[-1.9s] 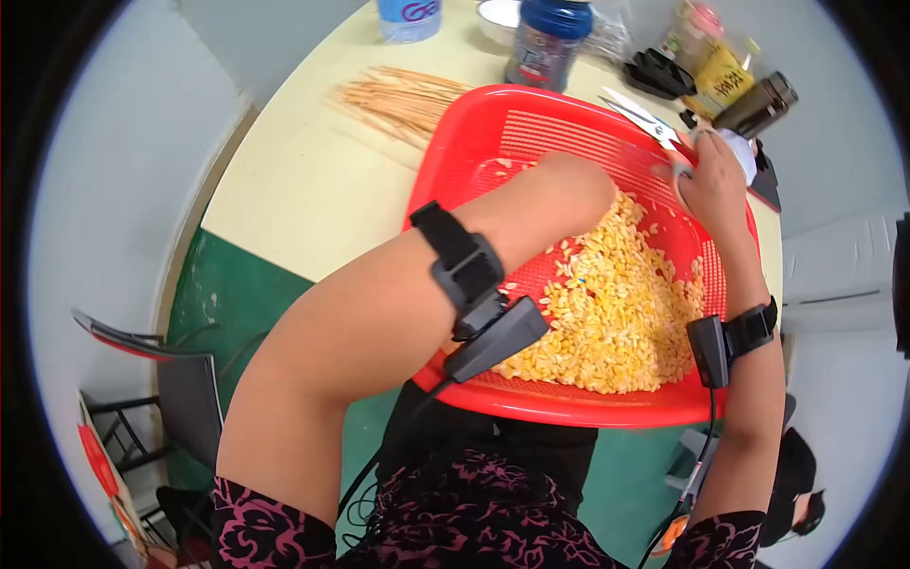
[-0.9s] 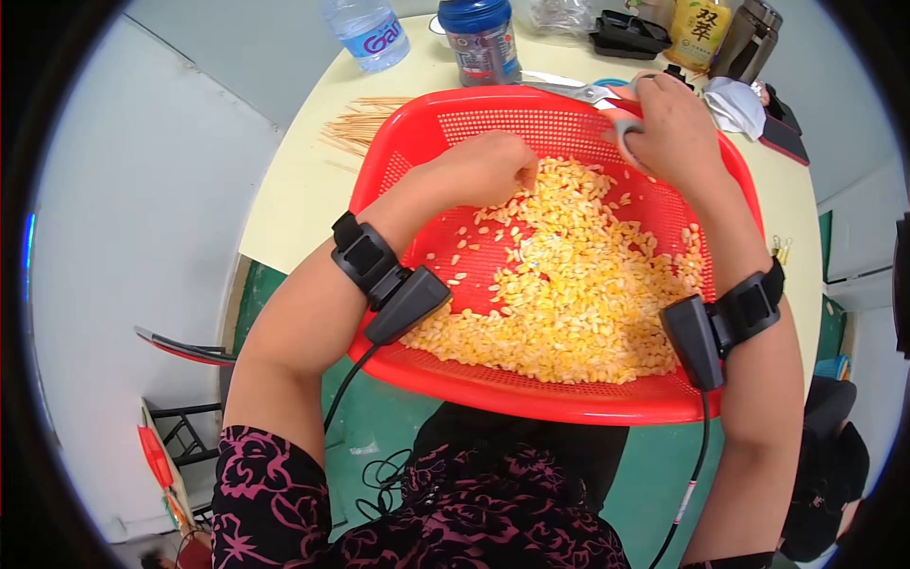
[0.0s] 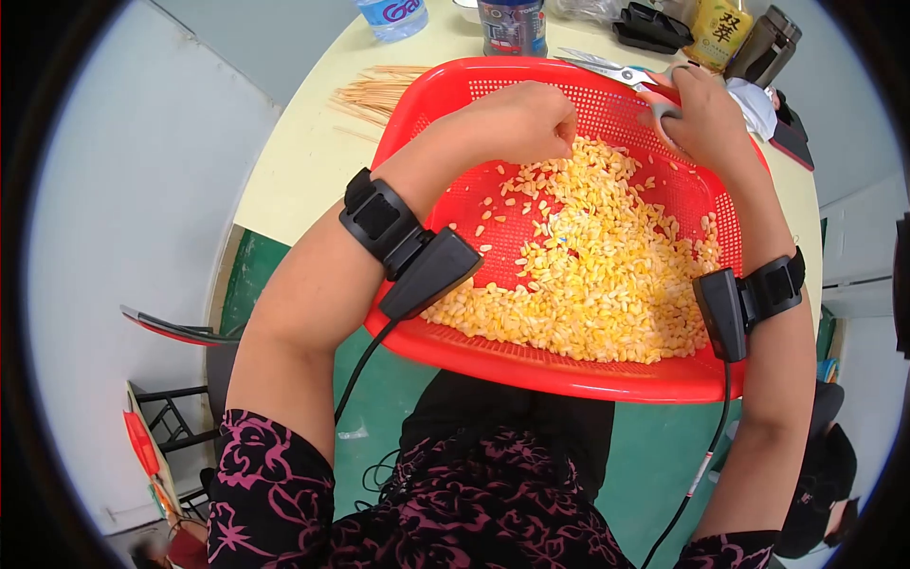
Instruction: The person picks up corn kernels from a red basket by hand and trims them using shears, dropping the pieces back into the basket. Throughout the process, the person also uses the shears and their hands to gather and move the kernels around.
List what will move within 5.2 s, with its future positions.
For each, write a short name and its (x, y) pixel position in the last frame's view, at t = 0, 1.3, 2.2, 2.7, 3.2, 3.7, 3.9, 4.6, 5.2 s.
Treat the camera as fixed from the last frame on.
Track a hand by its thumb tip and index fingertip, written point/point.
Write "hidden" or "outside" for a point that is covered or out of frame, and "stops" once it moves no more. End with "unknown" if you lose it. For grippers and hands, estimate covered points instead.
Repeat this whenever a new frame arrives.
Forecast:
scissors with orange and grey handles: (638, 80) (639, 78) (636, 78) (636, 57) (623, 62) (626, 59) (623, 57) (623, 55) (635, 54)
yellow corn kernel: hidden hidden hidden (619, 60) outside outside outside (528, 1) (538, 4)
left hand: (563, 152)/(557, 139) (566, 256)/(579, 258) (541, 263)/(535, 259) (605, 51)/(610, 54) outside outside outside/(540, 1) (529, 7)/(544, 12) (533, 4)/(543, 4)
right hand: (666, 107)/(672, 76) (663, 107)/(673, 82) (660, 102)/(675, 87) (631, 84)/(670, 80) (593, 122)/(644, 87) (595, 114)/(648, 88) (595, 114)/(649, 88) (601, 113)/(665, 84) (630, 98)/(682, 80)

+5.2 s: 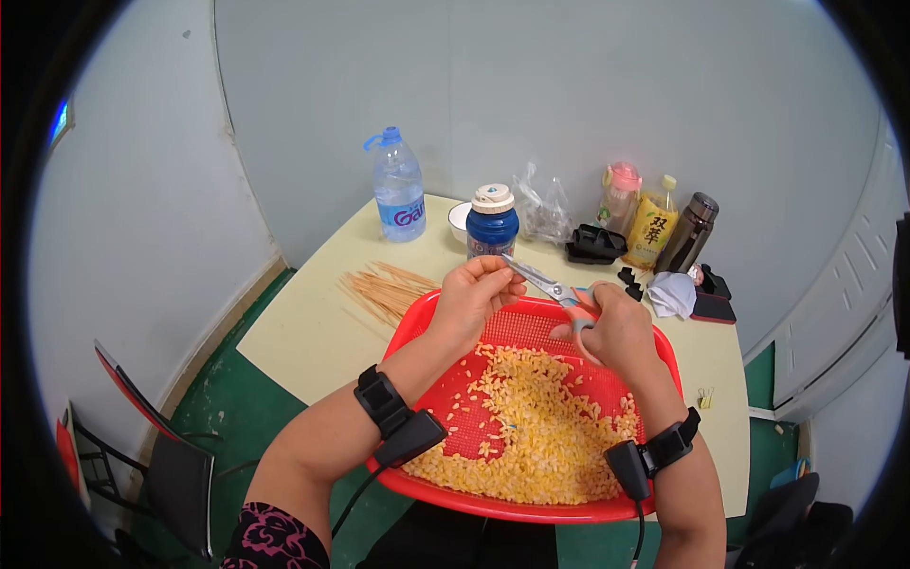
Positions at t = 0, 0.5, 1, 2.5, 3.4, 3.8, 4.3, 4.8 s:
scissors with orange and grey handles: (566, 297) (568, 297) (562, 313) (585, 291) (573, 303) (571, 306) stops
left hand: (506, 268)/(512, 267) (494, 276)/(502, 267) (524, 291)/(495, 255) (466, 409)/(464, 402) (443, 431)/(444, 420) (445, 419)/(447, 417) (442, 426)/(443, 421) (483, 369)/(484, 369)
right hand: (559, 329)/(596, 311) (558, 339)/(594, 294) (576, 326)/(591, 293) (592, 313)/(616, 300) (580, 327)/(603, 311) (580, 329)/(601, 314) stops

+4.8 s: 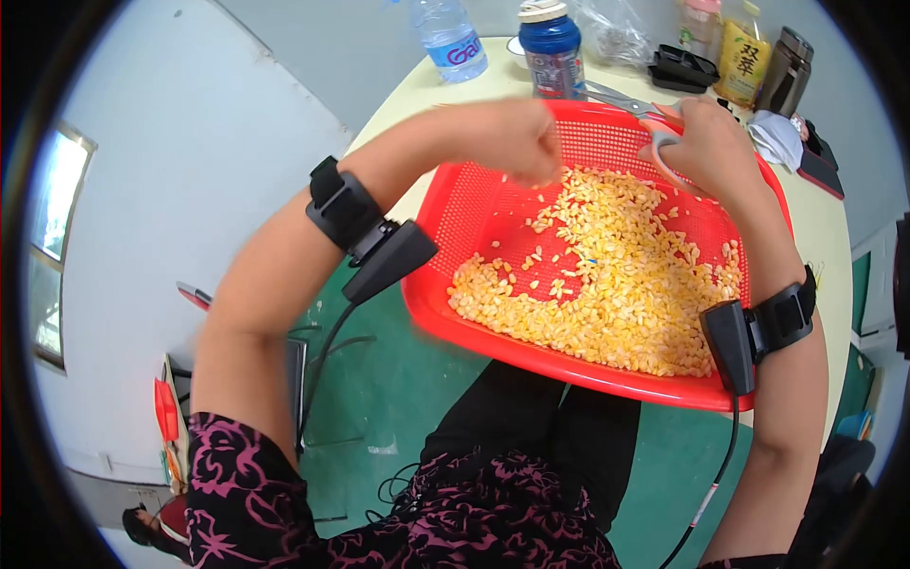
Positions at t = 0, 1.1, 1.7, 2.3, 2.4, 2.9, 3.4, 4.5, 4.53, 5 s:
scissors with orange and grey handles: (647, 112) (641, 93) (640, 92) (645, 89) (645, 88) (644, 86) (645, 83) (651, 73) (652, 74) (690, 74)
left hand: (542, 178)/(547, 181) (565, 51)/(552, 32) (566, 59)/(533, 28) (563, 56)/(526, 28) (565, 56)/(533, 27) (567, 57)/(532, 30) (573, 56)/(538, 27) (589, 50)/(530, 29) (584, 47)/(528, 29) (535, 27)/(536, 34)
right hand: (662, 139)/(684, 124) (623, 136)/(675, 120) (627, 139)/(678, 124) (629, 135)/(677, 101) (627, 135)/(678, 100) (626, 138)/(679, 105) (642, 131)/(694, 109) (674, 105)/(695, 60) (675, 104)/(695, 60) (655, 105)/(710, 92)

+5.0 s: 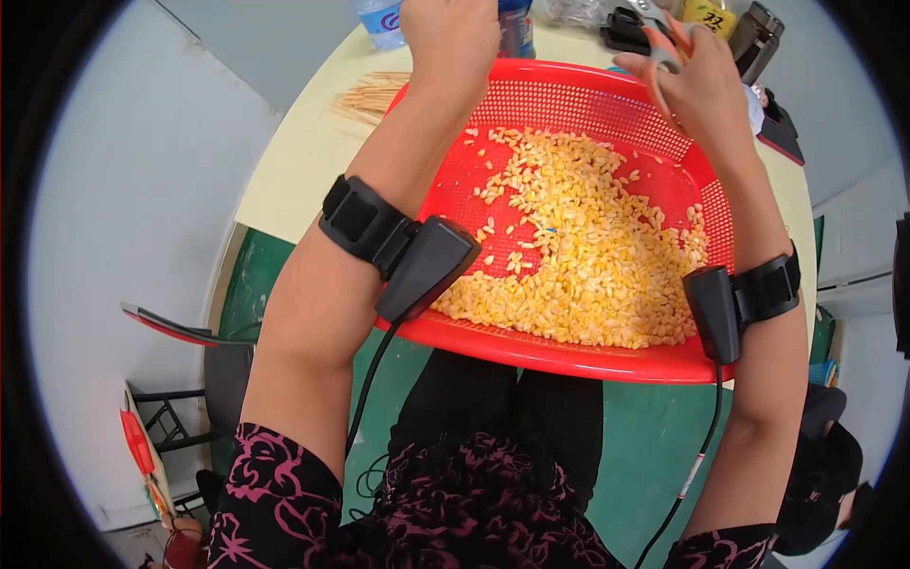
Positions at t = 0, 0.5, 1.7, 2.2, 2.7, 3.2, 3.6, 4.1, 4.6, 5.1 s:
scissors with orange and grey handles: (663, 34) (645, 36) (627, 44) (587, 51) (587, 47) (593, 41) (611, 46) (610, 92) (652, 24) (622, 41)
left hand: outside (580, 119)/(573, 115) outside outside outside outside (486, 8)/outside outside (571, 164)/(570, 159) (506, 233)/(505, 225)
right hand: (622, 64)/(683, 54) (622, 63)/(667, 44) (595, 58)/(630, 51) (562, 103)/(617, 79) (564, 100)/(626, 87) (580, 97)/(645, 85) (605, 111)/(649, 53) (620, 150)/(646, 80) (620, 55)/(669, 61) (596, 80)/(651, 72)

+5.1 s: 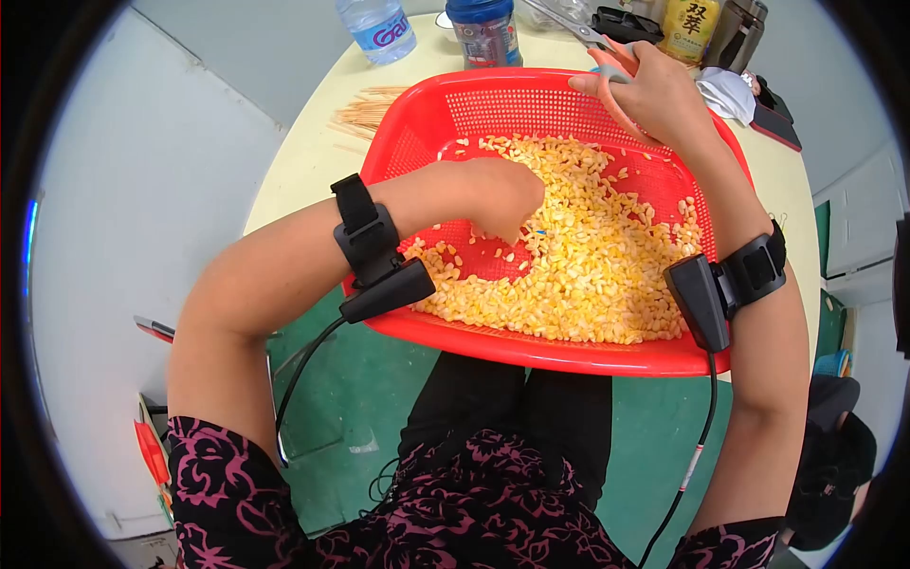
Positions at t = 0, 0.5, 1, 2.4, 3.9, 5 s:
scissors with orange and grey handles: (596, 41) (591, 52) (588, 53) (585, 64) stops
left hand: (498, 237)/(497, 230) (505, 257)/(503, 251) (491, 193)/(495, 191) (430, 242)/(441, 250) (453, 253)/(456, 250) (499, 232)/(512, 237)
right hand: (572, 83)/(629, 69) (571, 91)/(627, 76) (573, 92)/(627, 75) (574, 104)/(625, 82) (576, 104)/(624, 83) (581, 110)/(623, 86)

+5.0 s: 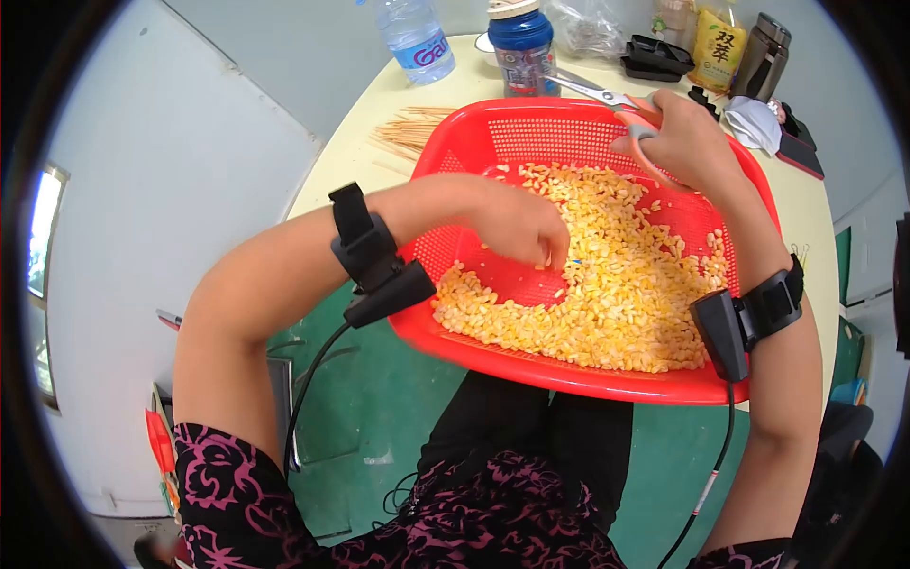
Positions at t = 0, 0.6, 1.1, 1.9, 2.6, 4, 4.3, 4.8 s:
scissors with orange and grey handles: (620, 102) (620, 102) (618, 103) (619, 109) (617, 109) (626, 77) (626, 82) (630, 83)
left hand: (537, 260)/(549, 265) (562, 243)/(580, 245) (555, 233)/(575, 238) (478, 290)/(478, 281) (493, 268)/(495, 268) (532, 45)/(506, 11) (541, 55)/(510, 14) (544, 57)/(505, 16)
right hand: (619, 144)/(659, 119) (620, 142)/(661, 122) (633, 133)/(660, 119) (622, 148)/(659, 121) (636, 141)/(659, 125) (617, 144)/(671, 94) (617, 146)/(669, 98) (626, 139)/(678, 106)

